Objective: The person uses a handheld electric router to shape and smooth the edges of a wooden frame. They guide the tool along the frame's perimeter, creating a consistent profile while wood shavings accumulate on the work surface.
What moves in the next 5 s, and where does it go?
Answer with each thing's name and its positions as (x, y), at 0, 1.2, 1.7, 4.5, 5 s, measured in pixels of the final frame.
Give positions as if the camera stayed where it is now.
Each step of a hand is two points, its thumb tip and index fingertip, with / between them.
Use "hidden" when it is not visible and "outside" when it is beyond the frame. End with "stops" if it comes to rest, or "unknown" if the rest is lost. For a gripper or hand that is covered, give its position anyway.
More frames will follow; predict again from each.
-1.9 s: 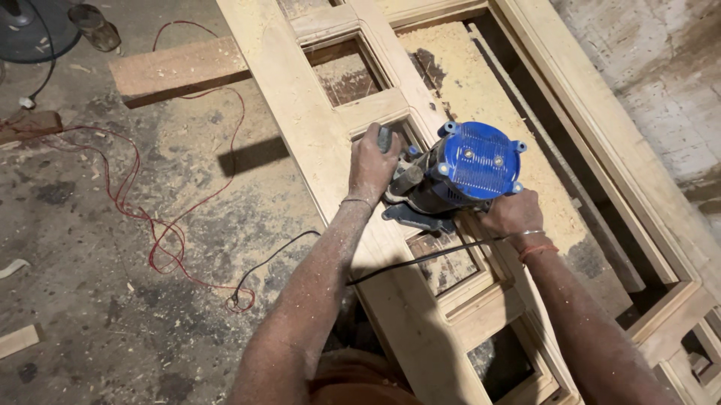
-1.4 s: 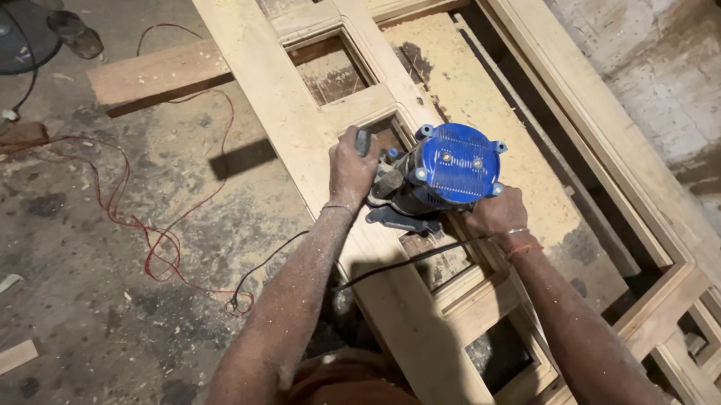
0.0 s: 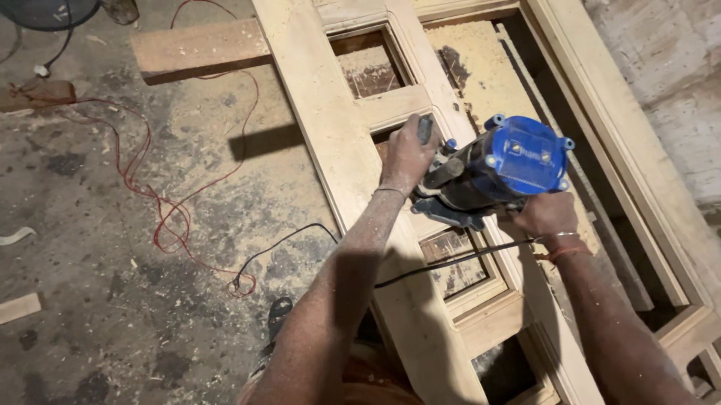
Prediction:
blue electric router: (500, 169) (465, 187) (457, 193) (385, 184) (420, 198)
left hand: (439, 127)/(424, 123) (404, 138)/(393, 138) (396, 143)/(387, 143) (376, 148)/(370, 151) (384, 150)/(375, 159)
right hand: (504, 207)/(519, 190) (485, 225)/(493, 222) (477, 230)/(492, 233) (431, 247)/(439, 237) (475, 233)/(484, 231)

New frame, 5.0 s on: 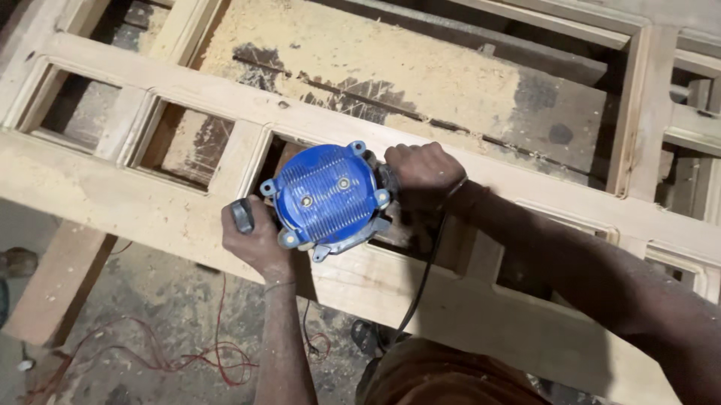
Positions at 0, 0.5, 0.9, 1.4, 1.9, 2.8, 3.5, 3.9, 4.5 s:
blue electric router: (324, 199) (331, 177) (358, 157) (363, 176) (357, 196) (352, 221) (332, 235) (319, 240) (300, 242)
left hand: (253, 197)/(256, 211) (260, 177)/(263, 191) (277, 164)/(275, 172) (271, 181)/(268, 187) (265, 197)/(263, 203) (261, 208)/(259, 214) (250, 208)/(250, 215) (242, 210)/(241, 216) (230, 210)/(232, 218)
right hand: (398, 175)/(401, 166) (400, 156)/(409, 145) (411, 158)/(408, 143) (408, 180)/(425, 164) (405, 209)/(408, 171) (403, 221)/(403, 187) (384, 220)/(392, 206) (376, 222)/(389, 208) (369, 224)/(379, 205)

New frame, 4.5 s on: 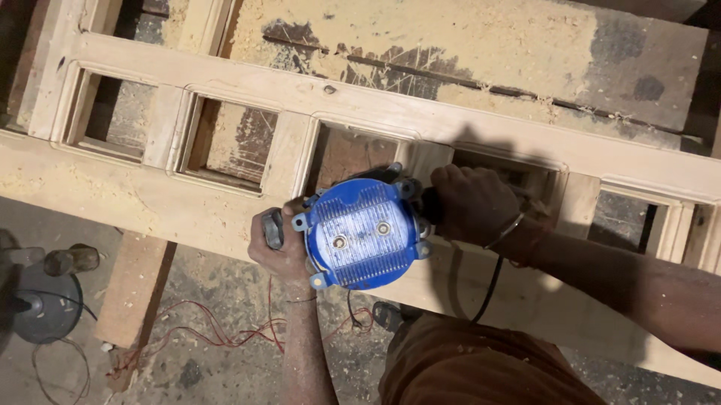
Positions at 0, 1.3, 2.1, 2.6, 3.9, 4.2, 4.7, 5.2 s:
blue electric router: (360, 234) (335, 236) (329, 237) (324, 233) (310, 229) (314, 225) (318, 217) (320, 210)
left hand: (286, 206)/(287, 213) (264, 211)/(264, 218) (258, 210)/(255, 215) (256, 209)/(248, 214) (244, 207)/(244, 210) (244, 201)/(244, 203) (243, 194)/(242, 196) (241, 188)/(239, 189)
right hand: (431, 208)/(442, 187) (431, 200)/(428, 186) (430, 194)/(427, 184) (427, 195)/(425, 184) (412, 183)/(417, 176) (419, 182)/(422, 170) (433, 180)/(429, 154) (436, 170)/(427, 140)

